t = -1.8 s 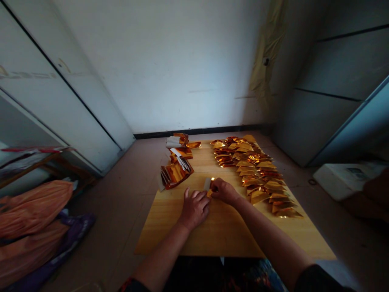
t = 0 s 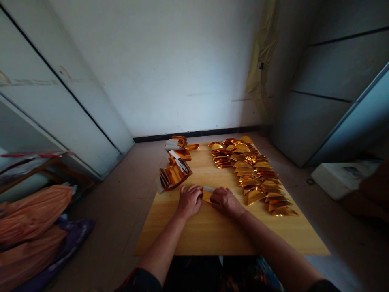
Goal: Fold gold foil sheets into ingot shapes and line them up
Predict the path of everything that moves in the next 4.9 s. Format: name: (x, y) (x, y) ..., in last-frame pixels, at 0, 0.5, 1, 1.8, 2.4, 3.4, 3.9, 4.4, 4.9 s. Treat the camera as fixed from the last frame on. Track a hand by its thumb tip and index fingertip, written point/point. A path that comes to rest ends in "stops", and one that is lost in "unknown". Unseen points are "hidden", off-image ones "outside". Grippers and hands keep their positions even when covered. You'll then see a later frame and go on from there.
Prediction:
left hand: (198, 197)/(203, 195) (204, 195)/(205, 191) (204, 197)/(204, 193) (203, 197)/(204, 193) (203, 198)/(208, 195) (207, 200)/(208, 199) (202, 197)/(207, 197) stops
right hand: (211, 203)/(212, 202) (212, 199)/(213, 201) (213, 197)/(214, 198) (213, 192)/(213, 193) (212, 192)/(214, 193) (215, 194)/(213, 193) (211, 201)/(210, 202) (209, 201)/(209, 201) (206, 204)/(207, 205)

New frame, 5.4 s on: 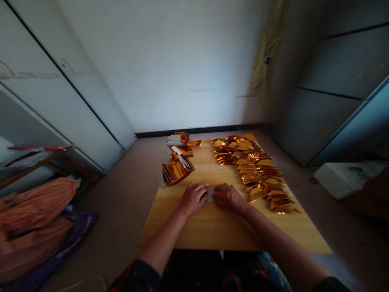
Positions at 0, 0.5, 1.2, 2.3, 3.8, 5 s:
right hand: (217, 202)/(213, 199) (212, 200)/(210, 199) (211, 199)/(212, 201) (210, 195)/(208, 196) (214, 198)/(211, 198) (210, 193)/(211, 192)

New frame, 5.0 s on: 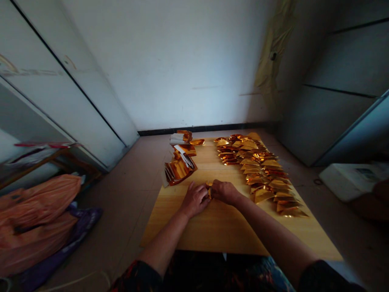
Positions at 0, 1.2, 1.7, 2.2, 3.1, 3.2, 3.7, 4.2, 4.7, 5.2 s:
gold foil sheet: (210, 191) (212, 190) (212, 191) (210, 192) (213, 191) (213, 191) (214, 189) (214, 188) (214, 184) (214, 184)
left hand: (209, 199)/(207, 199) (210, 199)/(208, 198) (213, 196)/(211, 193) (202, 196)/(211, 191) (206, 191)/(212, 188) (206, 191)/(212, 187) (208, 192)/(212, 188) (210, 192)/(211, 192) (205, 187)/(212, 183) (205, 186)/(210, 179)
right hand: (213, 193)/(214, 192) (219, 190)/(216, 187) (217, 198)/(213, 198) (210, 205)/(210, 206) (216, 197)/(218, 199) (216, 197)/(218, 200) (217, 195)/(217, 197) (220, 192)/(219, 194) (221, 187)/(219, 189) (223, 184)/(221, 184)

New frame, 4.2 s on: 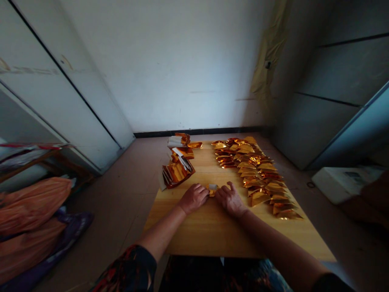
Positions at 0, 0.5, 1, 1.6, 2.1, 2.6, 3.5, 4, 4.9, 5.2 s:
left hand: (208, 195)/(209, 195) (203, 190)/(210, 186) (203, 189)/(208, 182) (205, 187)/(207, 184) (205, 187)/(207, 186) (205, 187)/(208, 186) (205, 188)/(210, 187) (206, 187)/(210, 187) (205, 187)/(210, 184) (208, 185)/(210, 185)
right hand: (218, 195)/(217, 197) (219, 190)/(217, 192) (221, 187)/(219, 187) (221, 188)/(220, 189) (220, 187)/(221, 188) (220, 187)/(221, 188) (221, 189)/(221, 187) (220, 186)/(219, 187) (209, 186)/(218, 183) (211, 188)/(218, 182)

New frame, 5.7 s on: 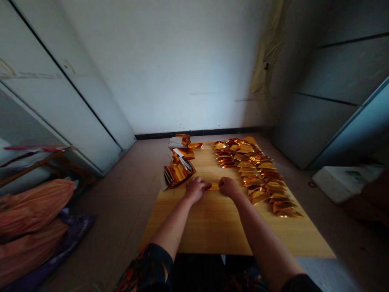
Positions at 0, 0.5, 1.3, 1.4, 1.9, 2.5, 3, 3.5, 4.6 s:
left hand: (206, 186)/(210, 186) (208, 187)/(210, 186) (205, 187)/(210, 186) (206, 187)/(211, 187) (211, 187)/(217, 186) (213, 187)/(216, 187) (210, 185)/(213, 183) (202, 189)/(202, 189) (208, 191)/(209, 187)
right hand: (223, 188)/(219, 187) (215, 186)/(219, 184) (222, 185)/(219, 185) (221, 185)/(219, 185) (219, 183)/(222, 180) (225, 186)/(224, 184) (217, 179)/(213, 178) (212, 187)/(211, 183) (216, 183)/(213, 182)

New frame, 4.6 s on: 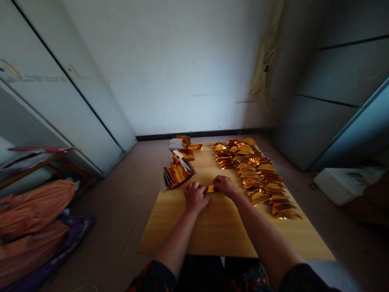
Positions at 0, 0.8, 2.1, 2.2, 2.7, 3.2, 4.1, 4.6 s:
right hand: (216, 185)/(212, 184) (221, 188)/(218, 187) stops

